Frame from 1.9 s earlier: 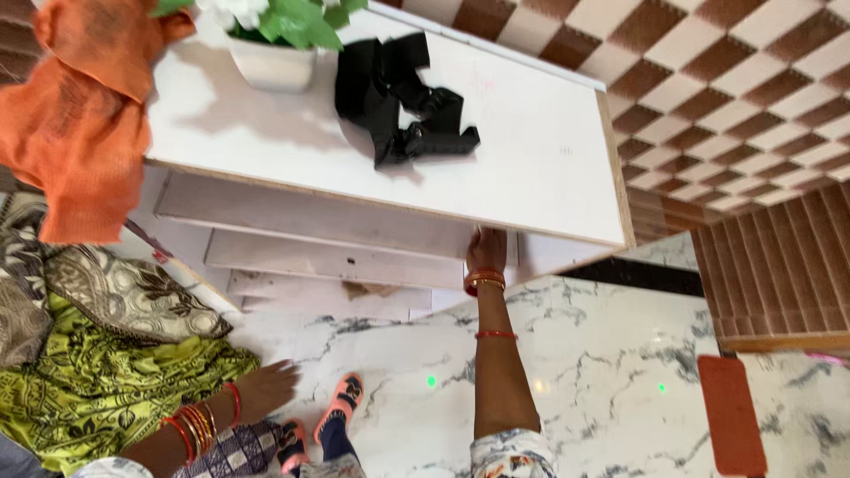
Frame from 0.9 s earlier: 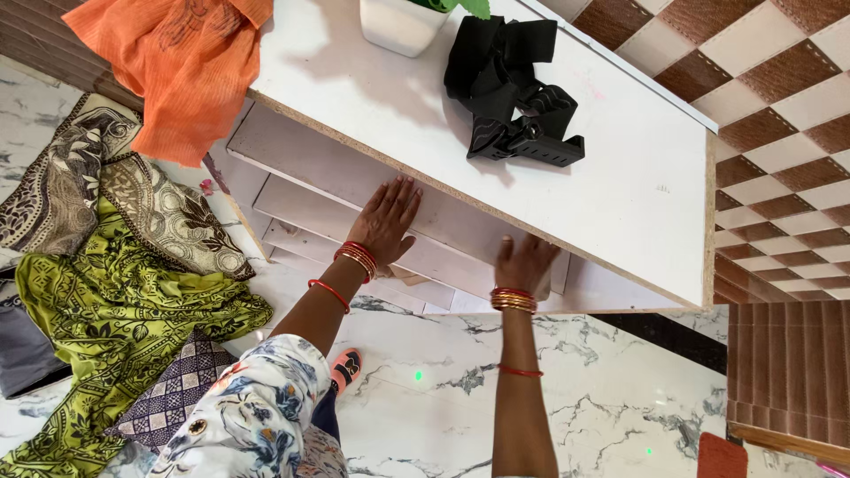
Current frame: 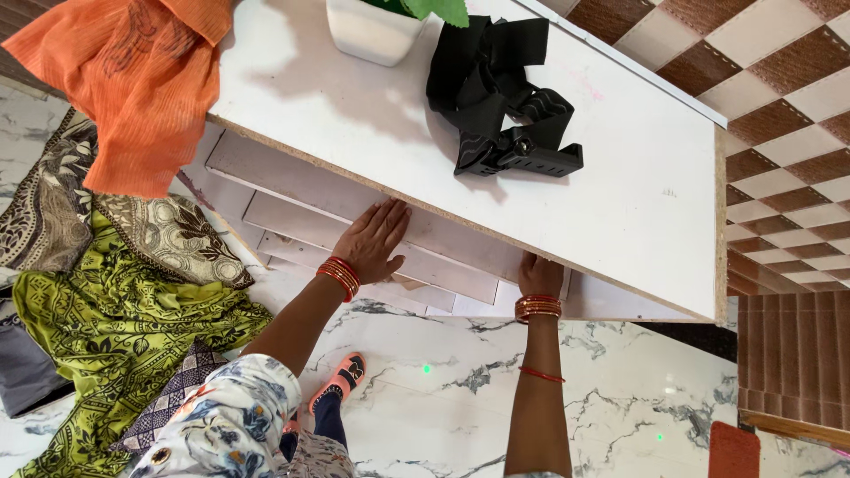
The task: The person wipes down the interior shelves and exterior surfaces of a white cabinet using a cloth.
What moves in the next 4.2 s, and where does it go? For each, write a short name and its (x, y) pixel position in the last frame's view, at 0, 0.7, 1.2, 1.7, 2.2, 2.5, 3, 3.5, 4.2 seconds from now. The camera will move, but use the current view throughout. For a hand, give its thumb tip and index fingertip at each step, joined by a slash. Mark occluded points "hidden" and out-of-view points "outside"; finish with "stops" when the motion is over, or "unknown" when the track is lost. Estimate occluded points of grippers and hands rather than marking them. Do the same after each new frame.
left hand: (404, 255)/(407, 209) (401, 264)/(406, 209) (400, 255)/(401, 214) (402, 250)/(400, 219) (397, 249)/(394, 208) (343, 217)/(311, 161) (341, 216)/(309, 162) (308, 231)/(275, 181) (305, 223)/(272, 168)
right hand: (528, 251)/(534, 251) (473, 241)/(469, 210) (541, 251)/(553, 250) (537, 204)/(546, 202) (471, 179)/(482, 174) (428, 155)/(438, 149) (354, 129)/(365, 119) (317, 137)/(320, 125) (434, 154)/(433, 153)

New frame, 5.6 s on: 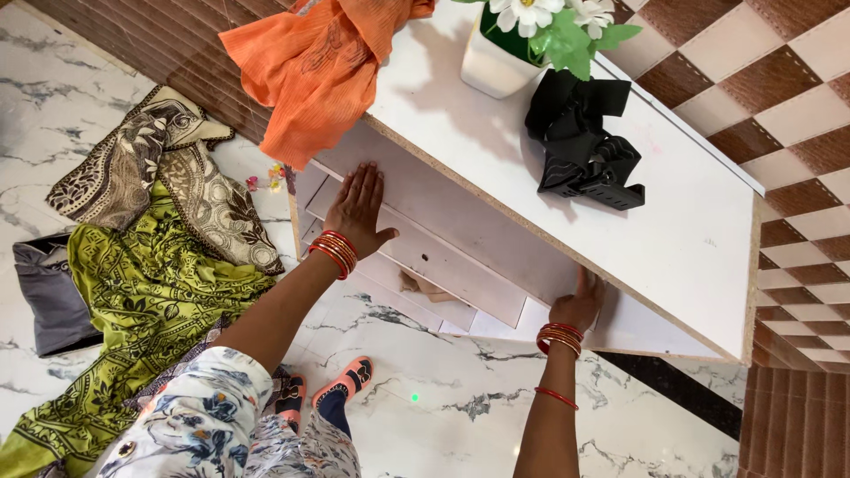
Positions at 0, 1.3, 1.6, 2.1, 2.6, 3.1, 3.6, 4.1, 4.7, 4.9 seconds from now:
small grey-beige wiping cloth: hidden (418, 214) (526, 282) (551, 319) (492, 385) (473, 394) (442, 347) (487, 296) (495, 281) (497, 280)
left hand: (398, 231)/(377, 171) (412, 217)/(396, 168) (400, 245)/(402, 179) (398, 250)/(404, 190) (502, 384)/(497, 353) (471, 396)/(470, 355) (438, 339)/(436, 320) (405, 290)/(403, 251) (399, 260)/(397, 244) (401, 259)/(398, 244)
right hand: (572, 296)/(580, 259) (440, 238)/(423, 231) (542, 309)/(531, 300) (547, 336)/(559, 323) (513, 389)/(522, 368) (497, 394)/(491, 374) (451, 357)/(468, 336) (484, 293)/(509, 284) (494, 287)/(503, 272) (496, 287)/(504, 271)

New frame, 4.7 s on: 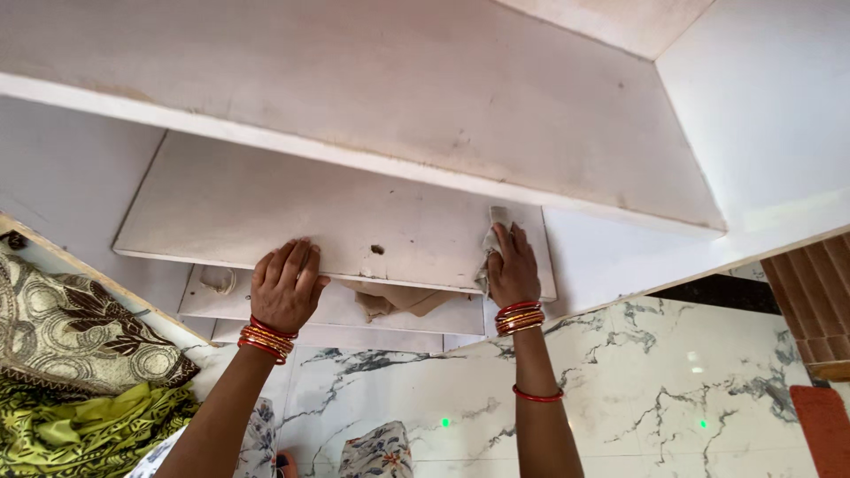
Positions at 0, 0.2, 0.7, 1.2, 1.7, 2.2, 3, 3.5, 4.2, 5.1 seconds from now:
small grey-beige wiping cloth: (493, 243) (496, 239) (495, 235) (419, 245) (517, 240) (505, 186) (337, 177) (275, 151) (188, 215) (356, 177)
left hand: (330, 272)/(315, 248) (331, 269)/(315, 247) (334, 275)/(315, 249) (345, 272)/(317, 238) (346, 268)/(319, 236) (330, 253)/(325, 240) (328, 256)/(324, 240) (330, 254)/(326, 243) (335, 254)/(330, 249) (319, 330)/(299, 302)
right hand: (495, 253)/(498, 225) (499, 250)/(500, 223) (500, 249)/(500, 223) (414, 248)/(422, 218) (519, 242)/(522, 218) (513, 170)/(517, 155) (326, 185)/(322, 153) (260, 131)/(260, 103) (182, 245)/(141, 187) (346, 165)/(348, 144)

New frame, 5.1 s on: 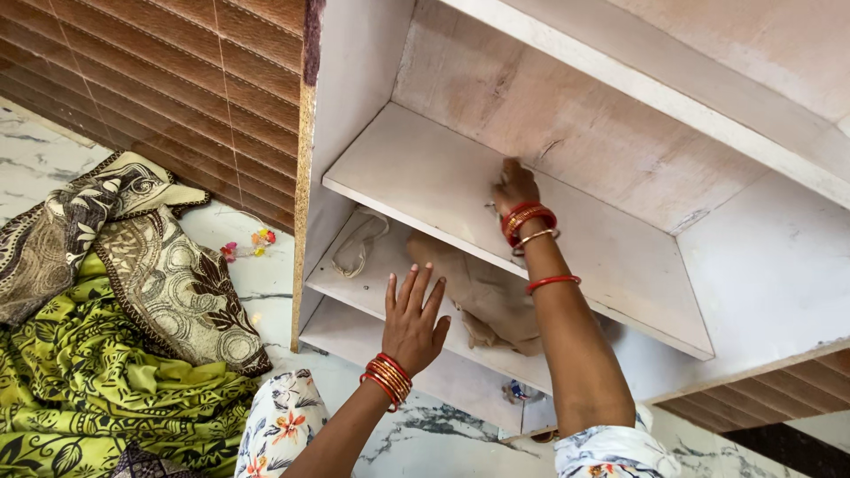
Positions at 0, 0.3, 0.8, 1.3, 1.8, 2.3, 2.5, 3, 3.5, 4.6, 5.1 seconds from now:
small grey-beige wiping cloth: (501, 194) (384, 175) (544, 215) (659, 282) (437, 201) (389, 191) (333, 185) (370, 237) (450, 331) (549, 359) (514, 358)
left hand: (443, 315)/(437, 277) (445, 306)/(432, 271) (447, 312)/(441, 297) (435, 320)/(430, 319) (429, 305)/(426, 315) (373, 288)/(382, 298) (363, 286)/(372, 295) (341, 274)/(352, 280) (439, 306)/(435, 307) (462, 356)/(471, 316) (464, 352)/(473, 315)
right hand: (497, 180)/(502, 164) (377, 182)/(373, 147) (554, 228)/(546, 208) (664, 299)/(664, 273) (431, 228)/(438, 196) (386, 222)/(389, 185) (340, 218)/(329, 177) (396, 265)/(379, 255) (461, 354)/(456, 337) (560, 370)/(550, 349) (507, 379)/(510, 354)

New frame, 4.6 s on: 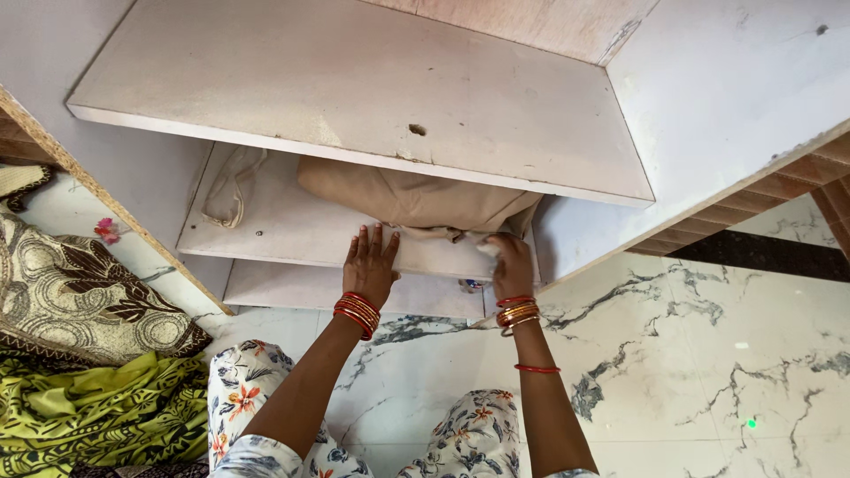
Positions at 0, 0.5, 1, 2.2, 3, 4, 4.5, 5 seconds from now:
small grey-beige wiping cloth: (489, 250) (450, 261) (382, 245) (274, 170) (323, 250) (429, 318) (318, 287) (382, 291)
looped off-white fabric strap: (231, 190) (231, 190) (231, 190) (201, 182) (237, 189) (251, 192) stops
left hand: (397, 275)/(395, 230) (396, 271)/(395, 229) (348, 231)/(345, 215) (213, 205)/(199, 202) (235, 205)/(208, 184) (289, 244)/(298, 228) (287, 246)/(297, 228) (283, 252)/(296, 229)
right hand: (502, 258)/(487, 239) (448, 284)/(444, 259) (378, 265)/(370, 242) (275, 191)/(281, 156) (287, 271)/(267, 275) (442, 324)/(434, 301) (316, 299)/(321, 273) (277, 287)/(280, 270)

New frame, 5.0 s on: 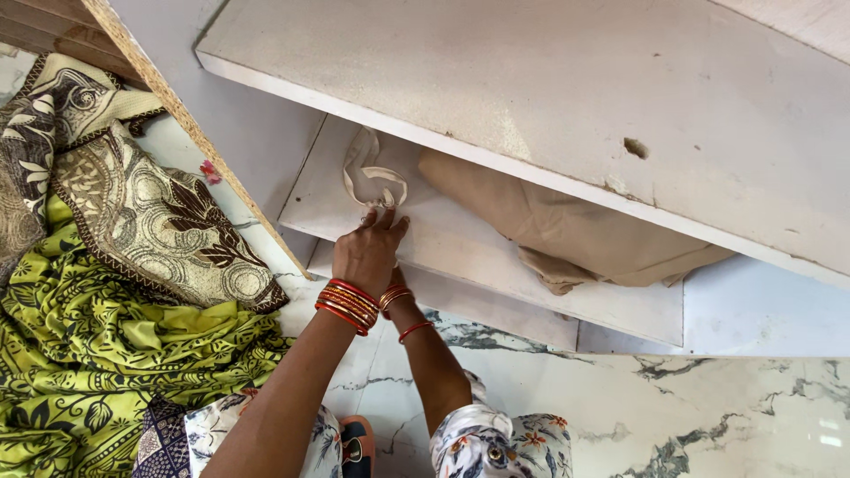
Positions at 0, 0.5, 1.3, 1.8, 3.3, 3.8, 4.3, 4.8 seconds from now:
small grey-beige wiping cloth: (468, 294) (532, 313) (604, 358) outside hidden hidden hidden hidden
left hand: (384, 243)/(403, 220) (389, 252)/(404, 218) (389, 254)/(401, 215) (387, 250)/(399, 212) (436, 263)/(424, 247) unknown
right hand: (361, 265)/(366, 246) (517, 337)/(528, 313) (630, 360)/(654, 344) outside unknown

